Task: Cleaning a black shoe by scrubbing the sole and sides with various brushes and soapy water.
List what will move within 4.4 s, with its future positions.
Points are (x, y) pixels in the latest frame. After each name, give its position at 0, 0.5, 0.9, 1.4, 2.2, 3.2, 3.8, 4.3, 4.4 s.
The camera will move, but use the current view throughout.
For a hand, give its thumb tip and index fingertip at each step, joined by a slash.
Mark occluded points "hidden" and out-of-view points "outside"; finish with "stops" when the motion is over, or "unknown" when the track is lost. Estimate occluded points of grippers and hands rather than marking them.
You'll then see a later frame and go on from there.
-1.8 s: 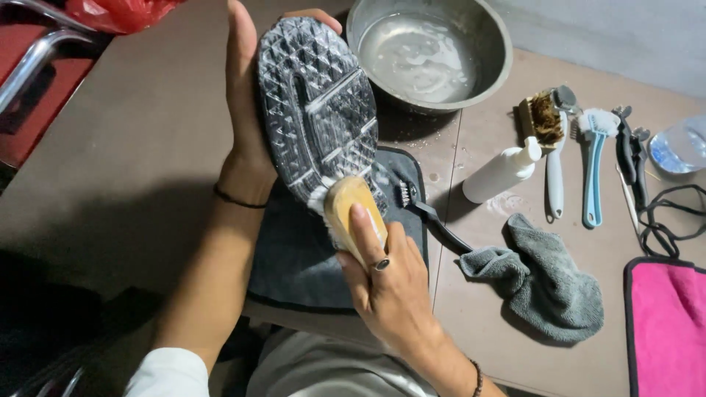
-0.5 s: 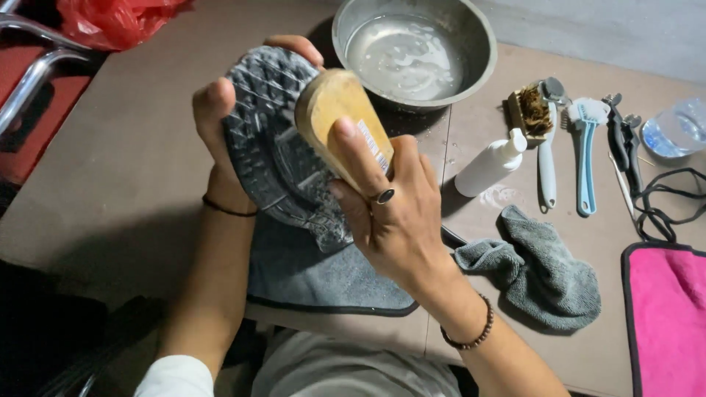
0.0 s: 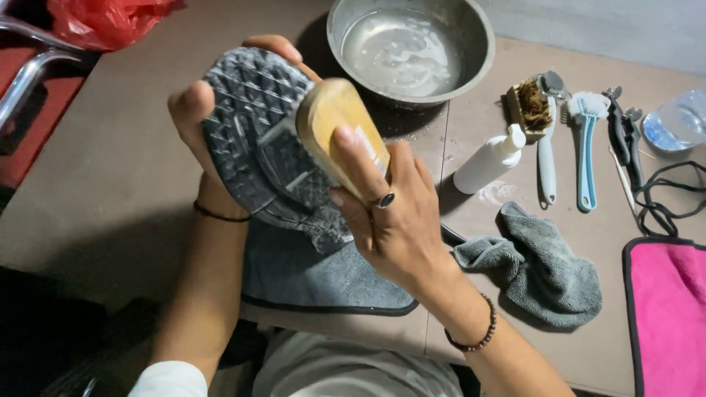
black shoe: (276, 146) (271, 139) (310, 176) (331, 197) (358, 192) (325, 145) (317, 138) (302, 149) (307, 155)
wooden scrub brush with white bristles: (342, 137) (333, 122) (352, 167) (361, 211) (377, 113) (421, 153) (405, 223) (420, 259) (431, 259)
left hand: (204, 84)/(293, 59) (204, 72)/(281, 49) (237, 70)/(298, 69) (292, 82)/(345, 92) (311, 64)/(358, 72) (249, 103)/(274, 77) (247, 91)/(280, 75) (210, 80)/(257, 57) (221, 89)/(273, 45)
right hand: (342, 197)/(349, 144) (341, 187)/(346, 137) (377, 211)/(365, 147) (367, 238)/(368, 189) (385, 148)/(390, 89) (428, 196)/(439, 131) (413, 239)/(422, 194) (430, 237)/(424, 232) (445, 236)/(446, 225)

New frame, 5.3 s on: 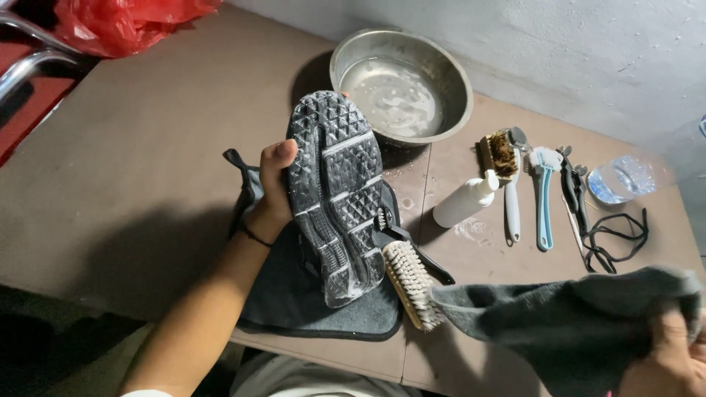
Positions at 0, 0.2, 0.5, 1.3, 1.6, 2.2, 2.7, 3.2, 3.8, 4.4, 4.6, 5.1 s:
black shoe: (336, 196) (339, 195) (323, 184) (277, 150) (288, 162) (300, 162) stops
wooden scrub brush with white bristles: (413, 285) (413, 285) (413, 285) (453, 245) (443, 80) (392, 98) (387, 100) (402, 68) (393, 99) stops
gray microfiber cloth: (585, 325) (602, 326) (525, 314) (459, 295) stops
left hand: (294, 143)/(330, 133) (300, 147)/(302, 156) (271, 125)/(314, 104) (160, 97)/(211, 88) (198, 95)/(237, 85) (234, 97)/(265, 102) (234, 98)/(266, 103) (239, 97)/(269, 103) (240, 96)/(276, 103) (238, 97)/(273, 106) stops
right hand: (659, 299)/(654, 302) (671, 306)/(672, 296) (533, 310)/(554, 279) (490, 263)/(514, 226) (452, 59)/(467, 19) (383, 105)/(377, 83) (382, 110)/(380, 91) (392, 77)/(383, 51) (386, 106)/(383, 89) (389, 108)/(395, 91) (388, 110)/(388, 90) (387, 112)/(383, 90)

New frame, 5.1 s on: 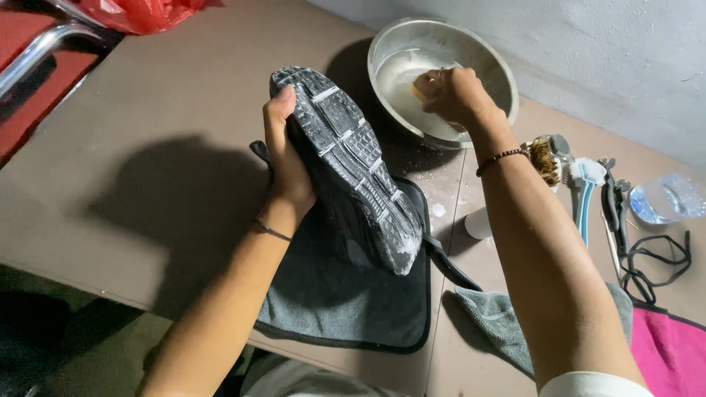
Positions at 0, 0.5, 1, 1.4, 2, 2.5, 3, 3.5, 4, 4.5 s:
wooden scrub brush with white bristles: (436, 98) (435, 102) (432, 86) (432, 94) (458, 51) (434, 96) (429, 95) (453, 56) (436, 97) (480, 33)
right hand: (423, 110)/(420, 86) (427, 108)/(428, 91) (419, 89)/(418, 59) (428, 101)/(424, 94) (448, 54)/(442, 44) (428, 96)/(431, 89) (425, 100)/(432, 86) (440, 47)/(434, 44) (428, 99)/(431, 88) (477, 7)/(470, 15)

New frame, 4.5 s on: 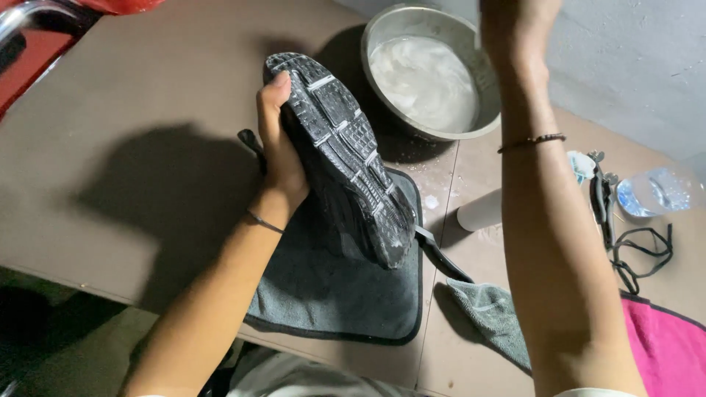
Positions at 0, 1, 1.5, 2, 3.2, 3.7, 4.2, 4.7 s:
black shoe: (339, 159) (366, 183) (360, 192) (378, 211) (379, 214) (381, 198) (372, 197) (349, 147)
wooden scrub brush with white bristles: (480, 24) (397, 61) (422, 192) (420, 172) (369, 85) (407, 90) (405, 183) (397, 225)
left hand: (285, 81)/(320, 89) (321, 106)/(338, 108) (315, 117)/(358, 66) (345, 136)/(381, 73) (354, 135)/(365, 100) (347, 132)/(364, 76) (335, 104)/(351, 85) (321, 83)/(335, 47)
right hand: outside/(470, 5) (397, 79)/(414, 11) (424, 212)/(442, 161) (419, 196)/(434, 138) (379, 111)/(387, 38) (408, 114)/(416, 51) (414, 206)/(423, 139) (399, 246)/(410, 198)

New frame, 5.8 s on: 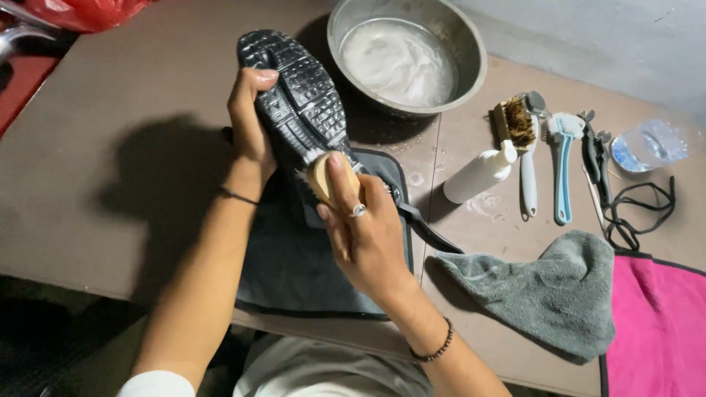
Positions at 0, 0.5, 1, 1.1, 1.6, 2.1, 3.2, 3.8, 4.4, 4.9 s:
black shoe: (300, 124) (301, 126) (303, 127) (305, 128) (289, 127) (290, 129) (302, 135) (310, 138) (310, 140) (313, 144)
wooden scrub brush with white bristles: (333, 183) (354, 175) (373, 217) (352, 198) (369, 178) (376, 185) (340, 148) (341, 120) (366, 183) (336, 99)
left hand: (271, 74)/(276, 77) (267, 66)/(275, 70) (264, 69)/(271, 82) (266, 70)/(268, 84) (239, 61)/(256, 69) (230, 67)/(255, 69) (264, 76)/(276, 92) (271, 85)/(281, 91) (270, 86)/(284, 83) (286, 93)/(304, 91)
right hand: (329, 207)/(338, 163) (355, 203)/(361, 149) (375, 242)/(380, 192) (357, 226)/(360, 176) (366, 201)/(380, 149) (373, 206)/(396, 164) (329, 179)/(338, 132) (339, 141)/(354, 89) (363, 205)/(371, 159) (331, 124)/(344, 67)

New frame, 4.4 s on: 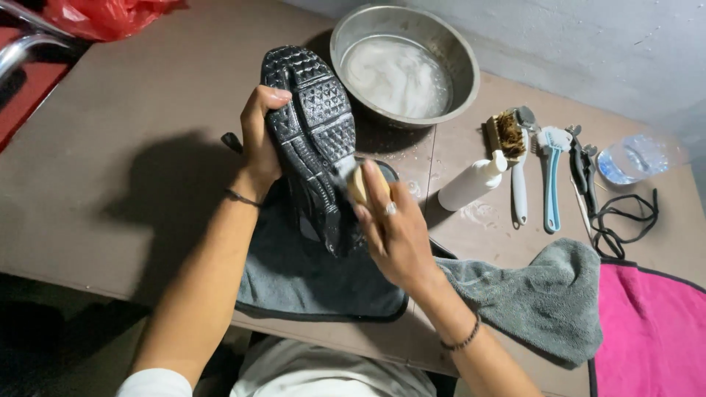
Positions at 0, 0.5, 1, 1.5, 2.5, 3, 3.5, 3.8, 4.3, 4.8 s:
black shoe: (312, 146) (315, 148) (314, 144) (317, 141) (322, 153) (331, 144) (316, 138) (320, 145) (307, 144) (307, 133)
wooden scrub brush with white bristles: (365, 186) (339, 107) (360, 182) (359, 136) (343, 85) (400, 242) (354, 151) (382, 234) (374, 234) (368, 219)
left hand: (276, 94)/(289, 91) (291, 101)/(308, 99) (275, 95)/(285, 96) (288, 95)/(287, 110) (293, 83)/(307, 89) (302, 78)/(320, 82) (288, 85)/(310, 84) (277, 77)/(304, 80) (252, 81)/(281, 84) (257, 70)/(276, 73)
right hand: (362, 207)/(370, 164) (334, 130)/(348, 78) (355, 206)/(363, 162) (355, 159)/(373, 113) (337, 121)/(356, 62) (398, 259)/(397, 214) (352, 179)/(364, 133) (382, 250)/(388, 206) (375, 250)/(390, 206) (363, 242)/(377, 195)

